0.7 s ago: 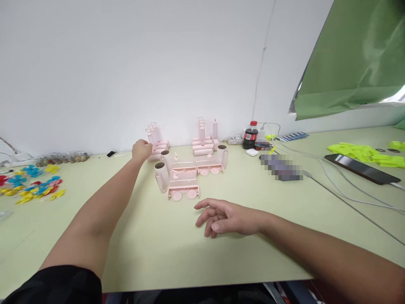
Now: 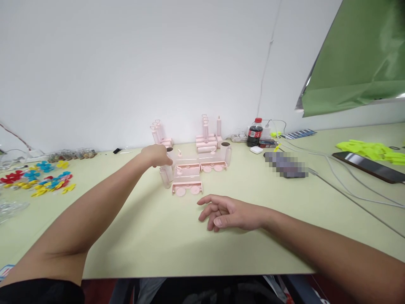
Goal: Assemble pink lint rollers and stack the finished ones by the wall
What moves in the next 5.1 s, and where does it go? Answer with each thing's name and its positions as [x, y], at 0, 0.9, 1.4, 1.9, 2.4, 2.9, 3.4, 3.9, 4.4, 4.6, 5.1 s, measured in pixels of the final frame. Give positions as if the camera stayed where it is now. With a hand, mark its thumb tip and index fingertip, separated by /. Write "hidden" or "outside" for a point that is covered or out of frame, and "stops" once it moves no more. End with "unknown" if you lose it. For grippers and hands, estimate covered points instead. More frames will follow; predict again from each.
white adhesive paper roll: [168, 171] [226, 176] [217, 188] [213, 201] [213, 203] [215, 204] [215, 203] [216, 198] [217, 196] [217, 199] [210, 201]
round pink end cap: [195, 190] [196, 190] [195, 183] [198, 184] [201, 186] [204, 188] [204, 186] [207, 180] [209, 179] [211, 181] [220, 181]
round pink end cap: [180, 192] hidden hidden hidden hidden hidden hidden hidden hidden [189, 189] [188, 180]
left hand: [171, 165]/[162, 165] [195, 194]/[193, 202] [195, 185]/[192, 187] [197, 181]/[192, 180] [200, 186]/[197, 185] [203, 190]/[202, 190] [202, 192]/[204, 184] [185, 188]/[189, 185] [184, 201]/[181, 207] [191, 192]/[186, 198] [189, 175]/[193, 172]
right hand: [215, 224]/[199, 206] [221, 181]/[216, 176] [214, 200]/[212, 191] [212, 213]/[209, 203] [211, 215]/[208, 206] [211, 214]/[211, 205] [212, 213]/[212, 205] [214, 206]/[209, 193] [215, 198]/[213, 170] [214, 201]/[212, 178] [215, 191]/[228, 190]

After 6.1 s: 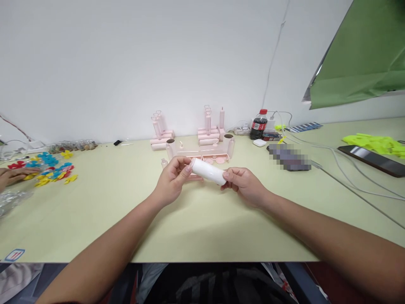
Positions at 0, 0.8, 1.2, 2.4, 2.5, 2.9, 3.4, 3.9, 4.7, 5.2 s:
white adhesive paper roll: [208, 172] [216, 183] [218, 177] [208, 184] [206, 185] [209, 184] [214, 186] [214, 191] [213, 195] [213, 195]
round pink end cap: [192, 165] [214, 164] [217, 159] hidden hidden [211, 165] [209, 169] [205, 176] [203, 181] [202, 181]
pink roller housing: [194, 178] [194, 178] [195, 182] [196, 192] [196, 193] [200, 190] [204, 193] [207, 200] [208, 207] [210, 208]
left hand: [194, 166]/[193, 164] [198, 176]/[203, 173] [193, 188]/[194, 182] [195, 166]/[198, 169] [194, 166]/[197, 169] [196, 167]/[194, 163] [204, 178]/[202, 176] [195, 186]/[205, 176] [194, 191]/[201, 192] [194, 191]/[200, 192]
right hand: [222, 173]/[228, 182] [216, 198]/[215, 161] [217, 189]/[218, 158] [207, 191]/[213, 165] [206, 191]/[212, 165] [205, 203]/[213, 162] [218, 202]/[210, 163] [221, 208]/[204, 171] [219, 212]/[201, 181] [224, 211]/[201, 185]

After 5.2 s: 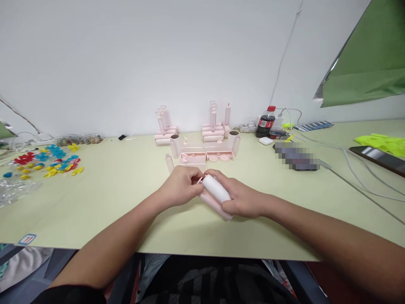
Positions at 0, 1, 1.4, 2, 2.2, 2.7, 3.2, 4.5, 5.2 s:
white adhesive paper roll: [216, 191] [220, 191] [221, 191] [221, 192] [221, 192] [220, 191] [232, 173] [233, 182] [230, 189]
pink roller housing: [213, 203] [217, 206] [218, 206] [216, 202] [216, 203] [215, 201] [223, 177] [223, 185] [221, 193]
translucent pink handle: [170, 164] [170, 164] [170, 164] [170, 164] [170, 164] [170, 164] [170, 162] [207, 187] [206, 193]
left hand: [197, 187]/[203, 188] [206, 187]/[208, 186] [208, 187]/[210, 187] [221, 191]/[217, 180] [221, 192]/[215, 181] [217, 185]/[210, 175] [174, 165]/[170, 163] [211, 191]/[209, 192] [211, 196]/[206, 201]
right hand: [227, 207]/[204, 181] [223, 203]/[208, 177] [227, 206]/[206, 178] [218, 205]/[208, 173] [219, 206]/[207, 175] [218, 201]/[209, 172] [226, 169]/[226, 153] [224, 176]/[224, 164] [219, 187]/[221, 171]

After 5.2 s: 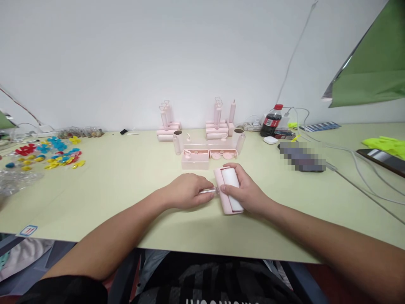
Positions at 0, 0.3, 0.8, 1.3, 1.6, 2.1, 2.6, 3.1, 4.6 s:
white adhesive paper roll: [232, 188] [232, 189] [254, 187] [265, 163] [268, 164] [282, 173] [287, 178] [293, 184] [302, 198]
round pink end cap: hidden hidden hidden [273, 175] [275, 177] [291, 192] hidden hidden hidden
pink roller housing: [223, 192] [223, 192] [238, 192] [261, 174] [263, 176] [270, 180] [272, 185] [276, 190] [280, 201]
translucent pink handle: [208, 192] [208, 192] [222, 189] [227, 174] [229, 173] [237, 175] [240, 183] [243, 188] [245, 195]
pink heart-loop handle cap: [187, 155] [187, 155] [187, 155] [187, 155] [186, 155] [211, 176] [214, 187] [215, 189] [214, 195]
left hand: [213, 195]/[207, 199] [214, 195]/[208, 200] [222, 189]/[206, 187] [188, 158]/[188, 145] [191, 157]/[188, 159] [217, 181]/[208, 179] [219, 192]/[207, 198] [219, 194]/[208, 199] [218, 194]/[205, 206]
right hand: [221, 186]/[223, 169] [220, 186]/[222, 170] [227, 190]/[208, 177] [230, 170]/[221, 169] [229, 171]/[223, 168] [238, 172]/[225, 170] [232, 184]/[223, 183] [233, 188]/[224, 185] [235, 204]/[220, 196]

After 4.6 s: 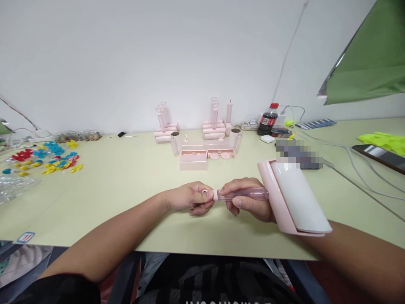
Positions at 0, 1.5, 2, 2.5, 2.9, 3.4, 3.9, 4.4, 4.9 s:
white adhesive paper roll: [299, 196] [254, 157] [255, 175] [257, 179] [228, 178] [213, 168] [212, 171] [215, 169] [216, 172]
round pink end cap: hidden [238, 173] [252, 199] [257, 206] hidden hidden hidden hidden hidden
pink roller housing: [278, 199] [240, 177] [251, 205] [256, 211] [215, 202] [221, 176] [220, 177] stops
translucent pink handle: [243, 194] [239, 191] hidden hidden hidden [228, 183] [227, 184] [227, 184] [234, 196]
pink heart-loop handle cap: [211, 195] [235, 198] hidden hidden hidden hidden [257, 214] [257, 216] [258, 219]
translucent roller cover: [193, 165] [200, 169] [201, 170] [201, 170] [201, 157] [202, 155] [206, 160] [211, 165] [214, 169]
left hand: [217, 194]/[204, 206] [197, 176]/[193, 163] [198, 177]/[194, 165] [199, 178]/[194, 166] [196, 159]/[194, 157] [193, 158]/[200, 151] [200, 165]/[204, 151] [209, 172]/[211, 159] [213, 175]/[217, 165]
right hand: [233, 203]/[219, 196] [228, 184]/[234, 187] [226, 194]/[233, 197] [226, 198]/[234, 199] [220, 192]/[229, 192] [223, 188]/[232, 191] [219, 189]/[229, 193] stops

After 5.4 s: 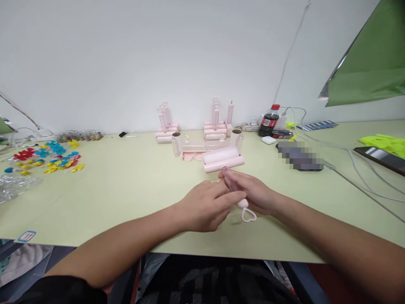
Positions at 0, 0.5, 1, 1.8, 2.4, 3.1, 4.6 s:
white adhesive paper roll: [221, 156] [212, 160] [143, 142] [164, 144] [162, 144] hidden [165, 143]
pink roller housing: [224, 164] [215, 167] [143, 135] [164, 140] [162, 139] hidden [164, 139]
translucent pink handle: [232, 185] [205, 154] [140, 120] [160, 128] stops
pink heart-loop handle cap: [247, 211] [194, 146] [136, 102] [158, 116] stops
translucent roller cover: [221, 154] [212, 157] [144, 144] [163, 146] [162, 145] hidden [165, 144]
white adhesive paper roll: [177, 143] [177, 143] [177, 143] [177, 143] [177, 143] [182, 140] [241, 166]
round pink end cap: [188, 157] [188, 157] [188, 157] [188, 157] [188, 157] [188, 157] [187, 165]
left hand: [231, 208]/[245, 196] [207, 159]/[202, 151] [139, 112]/[140, 114] [161, 121]/[160, 122] [160, 123]/[155, 122] [184, 139]/[178, 135] [217, 182]/[206, 168]
right hand: [225, 170]/[220, 177] [226, 182]/[212, 189] [216, 195]/[209, 198] [216, 198]/[209, 194] [215, 197]/[209, 193] [215, 202]/[209, 196] [227, 165]/[226, 169]

